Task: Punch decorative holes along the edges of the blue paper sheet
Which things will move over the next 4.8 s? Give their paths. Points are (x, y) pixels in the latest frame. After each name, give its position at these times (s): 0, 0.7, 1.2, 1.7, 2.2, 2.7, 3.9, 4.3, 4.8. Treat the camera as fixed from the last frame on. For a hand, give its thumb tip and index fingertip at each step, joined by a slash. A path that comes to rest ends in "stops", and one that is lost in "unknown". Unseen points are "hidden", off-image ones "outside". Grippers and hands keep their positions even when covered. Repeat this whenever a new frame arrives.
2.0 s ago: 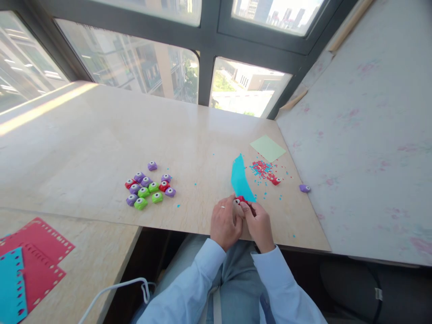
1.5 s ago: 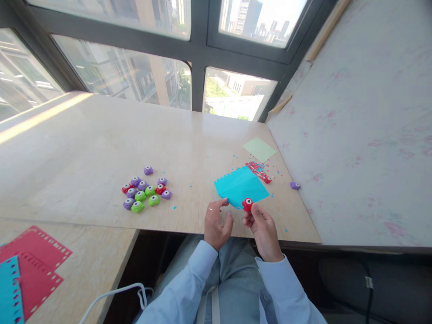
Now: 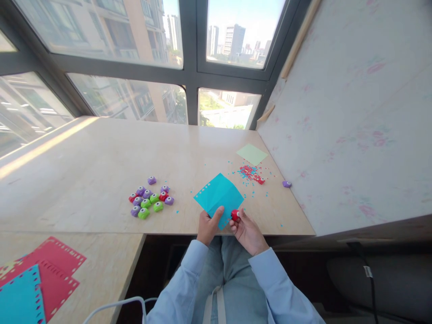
blue paper sheet: (219, 198) (217, 196) (219, 196) (223, 199) (230, 196) (226, 198) (228, 203) (226, 204) (234, 193)
red craft punch: (236, 216) (242, 211) (244, 223) (243, 222) (243, 220) hidden (246, 220) (246, 219) (252, 223)
left hand: (223, 207)/(222, 215) (220, 203)/(220, 210) (218, 205)/(219, 209) (210, 200)/(213, 196) (232, 216)/(230, 205) (230, 212)/(233, 211) (230, 214)/(231, 217) (225, 210)/(227, 214) (233, 213)/(238, 213)
right hand: (241, 208)/(236, 214) (247, 205)/(241, 208) (237, 211)/(238, 213) (236, 209)/(240, 217) (237, 207)/(238, 214) (235, 210)/(232, 210) (234, 215)/(231, 218) (234, 213)/(232, 217) (249, 209)/(250, 218)

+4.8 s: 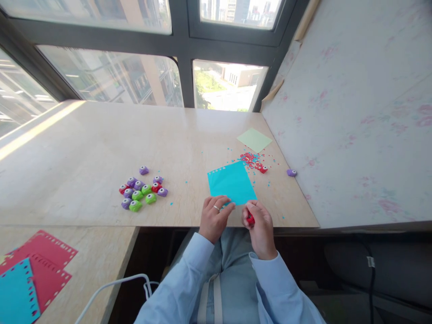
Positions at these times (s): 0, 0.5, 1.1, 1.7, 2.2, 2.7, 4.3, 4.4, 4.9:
blue paper sheet: (232, 184) (235, 193) stops
red craft punch: (250, 219) (254, 217) (212, 209) (174, 201) (159, 208) (158, 209) (159, 198) stops
left hand: (230, 207)/(235, 206) (231, 210)/(235, 206) (233, 221)/(232, 214) (175, 201)/(171, 200) (158, 209)/(159, 203) (154, 214)/(159, 209) (173, 203)/(173, 198) (185, 200)/(185, 195) (242, 188)/(240, 178)
right hand: (248, 203)/(248, 212) (253, 203)/(253, 213) (233, 212)/(231, 217) (251, 212)/(246, 215) (244, 203)/(243, 207) (203, 199)/(205, 194) (285, 179)/(290, 169) (286, 178)/(290, 169) (285, 176)/(285, 174)

